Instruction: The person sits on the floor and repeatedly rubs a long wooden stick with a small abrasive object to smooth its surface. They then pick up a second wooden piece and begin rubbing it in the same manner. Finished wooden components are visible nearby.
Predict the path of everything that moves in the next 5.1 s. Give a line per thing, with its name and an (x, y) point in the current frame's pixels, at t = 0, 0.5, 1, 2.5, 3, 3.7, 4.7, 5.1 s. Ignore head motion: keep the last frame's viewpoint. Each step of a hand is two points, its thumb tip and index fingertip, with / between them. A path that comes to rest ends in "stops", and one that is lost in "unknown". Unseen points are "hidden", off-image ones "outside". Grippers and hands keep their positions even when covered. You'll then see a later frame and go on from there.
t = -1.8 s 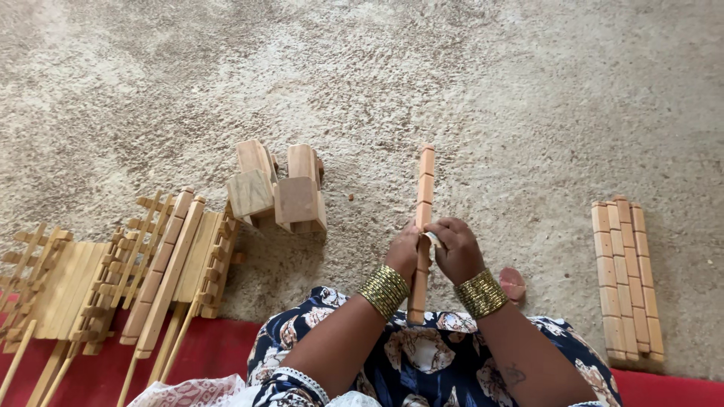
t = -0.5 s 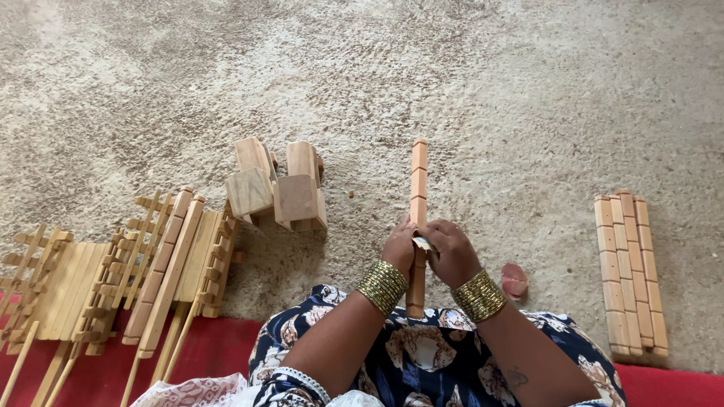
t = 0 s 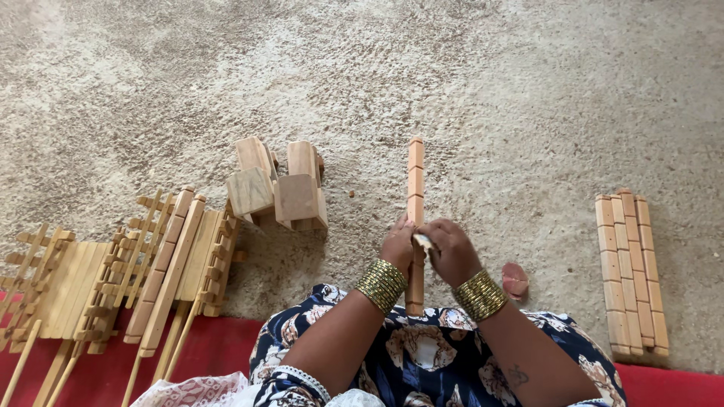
notched wooden stick: (415, 224) (414, 224) (415, 222) (412, 236) (374, 212) (405, 229) (391, 214) (409, 221)
small sandpaper piece: (423, 241) (424, 241) (430, 235) (424, 240) (407, 264) (414, 242) (413, 256) (418, 239)
left hand: (407, 229)/(412, 223) (407, 228)/(412, 221) (409, 224)/(418, 222) (408, 216)/(423, 230) (360, 199)/(380, 202) (398, 216)/(416, 230) (385, 202)/(398, 210) (397, 221)/(410, 232)
right hand: (427, 238)/(423, 230) (429, 239)/(423, 231) (435, 236)/(429, 226) (422, 236)/(421, 230) (399, 265)/(398, 248) (410, 240)/(409, 233) (407, 253)/(407, 241) (422, 236)/(414, 223)

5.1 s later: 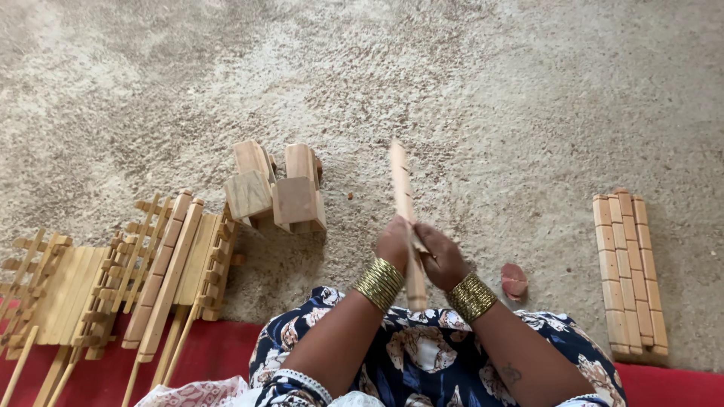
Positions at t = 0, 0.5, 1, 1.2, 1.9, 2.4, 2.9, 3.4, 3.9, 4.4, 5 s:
notched wooden stick: (407, 223) (431, 242) (419, 229) (455, 261) (355, 220) (195, 271) (209, 239) (195, 261) stops
small sandpaper piece: (416, 241) (434, 219) (418, 232) (475, 202) (428, 227) (235, 284) (232, 273) (238, 273) (482, 262) (584, 317) (556, 330)
left hand: (395, 223)/(409, 233) (433, 235)/(435, 251) (415, 224)/(425, 236) (460, 259)/(461, 272) (378, 233)/(372, 218) (229, 290)/(202, 270) (234, 261)/(234, 245) (208, 258)/(201, 241) (340, 257)/(339, 239) (573, 266)/(566, 253) (565, 296)/(549, 305)
right hand: (421, 237)/(413, 224) (435, 222)/(429, 201) (418, 236)/(418, 215) (476, 197)/(476, 197) (439, 229)/(424, 223) (234, 271)/(223, 267) (224, 268)/(211, 268) (239, 264)/(229, 261) (484, 264)/(486, 249) (582, 308)/(584, 302) (566, 316)/(568, 324)

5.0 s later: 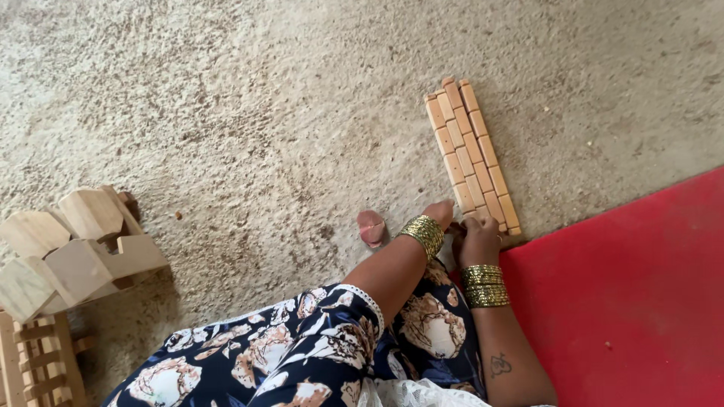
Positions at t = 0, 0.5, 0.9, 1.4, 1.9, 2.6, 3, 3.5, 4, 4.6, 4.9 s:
notched wooden stick: (449, 161) (449, 161) (439, 161) (312, 172) (214, 206) (217, 179) (285, 181) (260, 178) (241, 180) (266, 180) (265, 190)
small sandpaper piece: (459, 230) (469, 246) (457, 240) (387, 191) (243, 230) (261, 210) (323, 142) (286, 178) (280, 190) (307, 157) (298, 180)
left hand: (459, 193)/(453, 205) (458, 199)/(457, 214) (462, 198)/(458, 215) (344, 209)/(343, 197) (237, 210)/(269, 210) (269, 188)/(281, 179) (322, 194)/(340, 199) (314, 201)/(327, 200) (299, 195)/(304, 192) (314, 199)/(330, 200) (316, 198)/(328, 203)
right hand: (463, 213)/(468, 218) (467, 242)/(478, 236) (461, 232)/(450, 224) (395, 187)/(386, 179) (249, 240)/(228, 224) (266, 225)/(250, 209) (318, 143)/(310, 110) (280, 171)/(270, 159) (280, 195)/(262, 186) (301, 149)/(300, 156) (298, 178)/(287, 175)

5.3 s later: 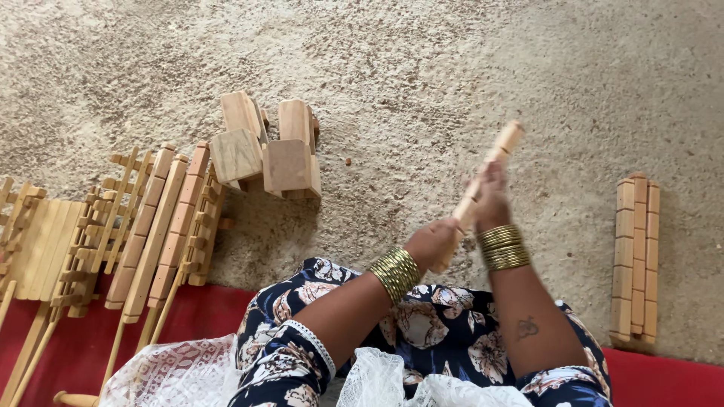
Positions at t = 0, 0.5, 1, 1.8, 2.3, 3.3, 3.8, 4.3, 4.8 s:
notched wooden stick: (475, 196) (473, 191) (447, 176) (452, 181) (492, 205) (497, 210) (445, 189) (451, 193) (472, 232)
small sandpaper piece: (482, 176) (473, 179) (444, 187) (447, 189) (523, 171) (531, 169) (444, 185) (457, 179) (505, 179)
left hand: (454, 223)/(459, 235) (453, 227)/(460, 236) (442, 213)/(439, 218) (427, 202)/(439, 216) (465, 237)/(468, 251) (465, 237)/(462, 266) (439, 221)/(437, 235) (436, 217)/(446, 236) (459, 234)/(469, 253)
right hand: (492, 170)/(499, 160) (497, 164)/(490, 159) (437, 185)/(457, 172) (442, 190)/(462, 176) (531, 165)/(521, 162) (542, 163)/(530, 159) (447, 179)/(439, 176) (465, 175)/(451, 173) (515, 166)/(505, 161)

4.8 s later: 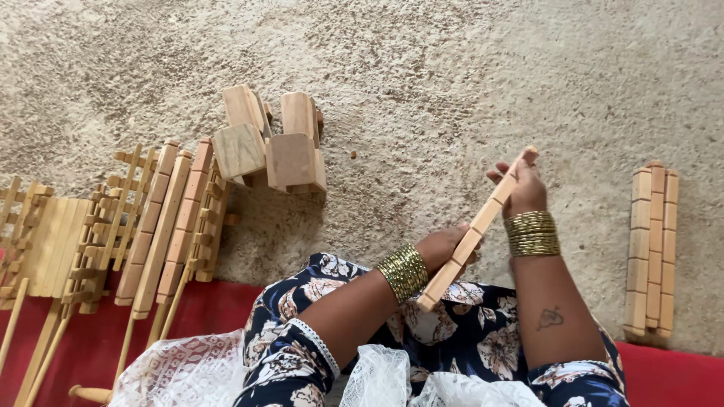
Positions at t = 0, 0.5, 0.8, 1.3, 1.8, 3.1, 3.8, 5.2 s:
notched wooden stick: (481, 224) (437, 188) (474, 209) (419, 173) (428, 188) (432, 183) (426, 182) (413, 165)
small sandpaper piece: (515, 170) (440, 174) (506, 154) (424, 175) (426, 178) (438, 167) (435, 174) (425, 173)
left hand: (468, 226)/(478, 246) (437, 197)/(445, 213) (467, 218)/(471, 240) (416, 175)/(435, 185) (422, 189)/(436, 197) (431, 178)/(443, 192) (413, 181)/(428, 194) (400, 165)/(427, 182)
right hand: (525, 156)/(515, 151) (441, 177)/(441, 167) (500, 158)/(513, 144) (430, 189)/(422, 182) (431, 186)/(424, 182) (444, 176)/(441, 182) (439, 181)/(435, 182) (429, 185)/(424, 180)

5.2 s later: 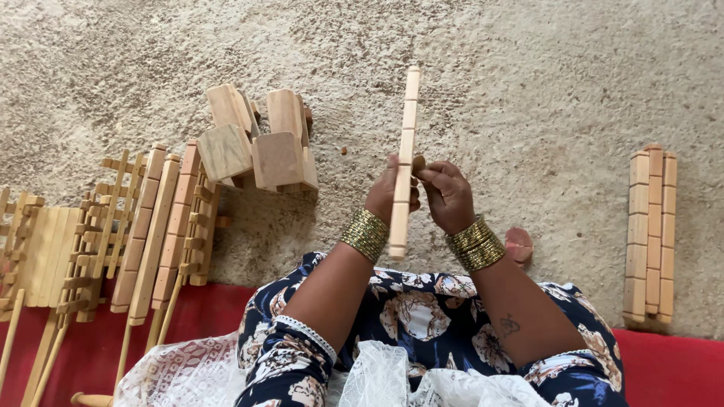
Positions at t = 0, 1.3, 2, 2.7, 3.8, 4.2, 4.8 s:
notched wooden stick: (406, 158) (385, 158) (379, 158) (346, 151) (415, 161) (436, 172) (417, 158)
small sandpaper piece: (419, 165) (400, 182) (396, 186) (394, 197) (414, 169) (436, 166) (418, 164)
left hand: (393, 159)/(421, 174) (373, 154)/(390, 159) (377, 152)/(385, 159) (342, 143)/(353, 146) (402, 174)/(417, 176) (428, 177)/(440, 188) (415, 176)/(429, 173)
right hand: (423, 178)/(418, 172) (404, 197)/(393, 194) (409, 198)/(396, 193) (408, 212)/(393, 213) (415, 183)/(414, 182) (436, 167)/(436, 170) (414, 186)/(419, 162)

